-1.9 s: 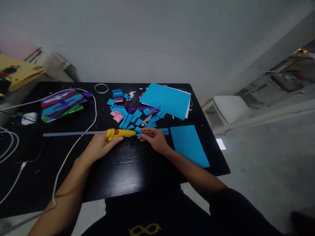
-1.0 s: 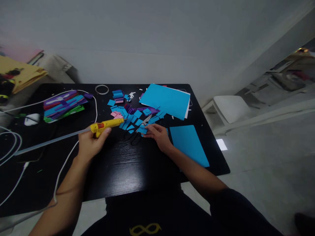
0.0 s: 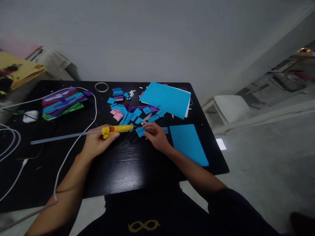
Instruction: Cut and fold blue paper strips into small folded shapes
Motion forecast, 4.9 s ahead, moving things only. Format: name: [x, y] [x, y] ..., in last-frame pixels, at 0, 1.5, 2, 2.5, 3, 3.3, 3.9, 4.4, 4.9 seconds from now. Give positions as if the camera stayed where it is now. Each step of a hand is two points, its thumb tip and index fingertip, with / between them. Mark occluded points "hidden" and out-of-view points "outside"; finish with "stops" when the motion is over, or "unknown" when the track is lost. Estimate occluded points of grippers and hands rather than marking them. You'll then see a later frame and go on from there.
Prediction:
yellow hot glue gun: [113, 130] [118, 133] [118, 133] [106, 122] [107, 123] [107, 124] [105, 126] stops
small folded blue paper piece: [140, 132] [141, 132] [142, 131] [142, 131] [142, 133] [142, 134] [141, 136] [146, 152] [147, 153]
left hand: [118, 133]/[116, 132] [123, 136]/[118, 139] [123, 137]/[118, 139] [109, 127]/[109, 126] [104, 131]/[103, 123] [110, 129]/[110, 124] [141, 139]/[139, 140] [141, 156]/[147, 154] [136, 163]/[149, 155]
right hand: [142, 132]/[142, 128] [144, 133]/[146, 131] [144, 133]/[146, 130] [144, 132]/[147, 130] [143, 133]/[147, 131] [143, 133]/[147, 130] [142, 137]/[145, 132] [153, 155]/[146, 155] [155, 161]/[146, 156]

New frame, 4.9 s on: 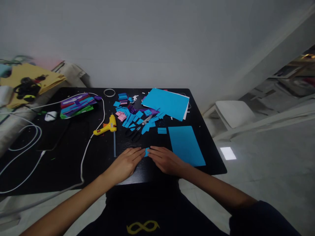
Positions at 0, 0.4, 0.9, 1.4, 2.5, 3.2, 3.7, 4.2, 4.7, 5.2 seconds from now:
left hand: [136, 161]/[148, 154] [137, 163]/[148, 154] [141, 164]/[147, 153] stops

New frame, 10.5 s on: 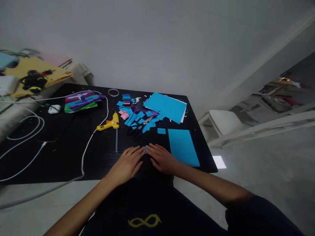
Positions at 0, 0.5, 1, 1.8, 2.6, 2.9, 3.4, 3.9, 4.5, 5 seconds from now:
left hand: [141, 162]/[148, 152] [141, 162]/[148, 151] [135, 151]/[137, 148] [136, 138]/[135, 140] [125, 138]/[124, 140] [140, 149]/[137, 161] [145, 153]/[141, 161] stops

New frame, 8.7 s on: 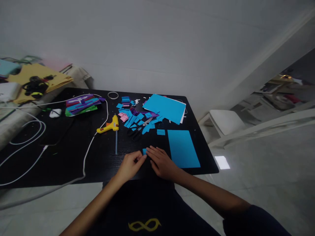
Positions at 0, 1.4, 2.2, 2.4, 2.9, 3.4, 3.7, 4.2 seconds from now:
left hand: [146, 155]/[139, 163] [146, 155]/[139, 164] [146, 156]/[139, 164] [145, 156]/[145, 158] [144, 156]/[149, 151] stops

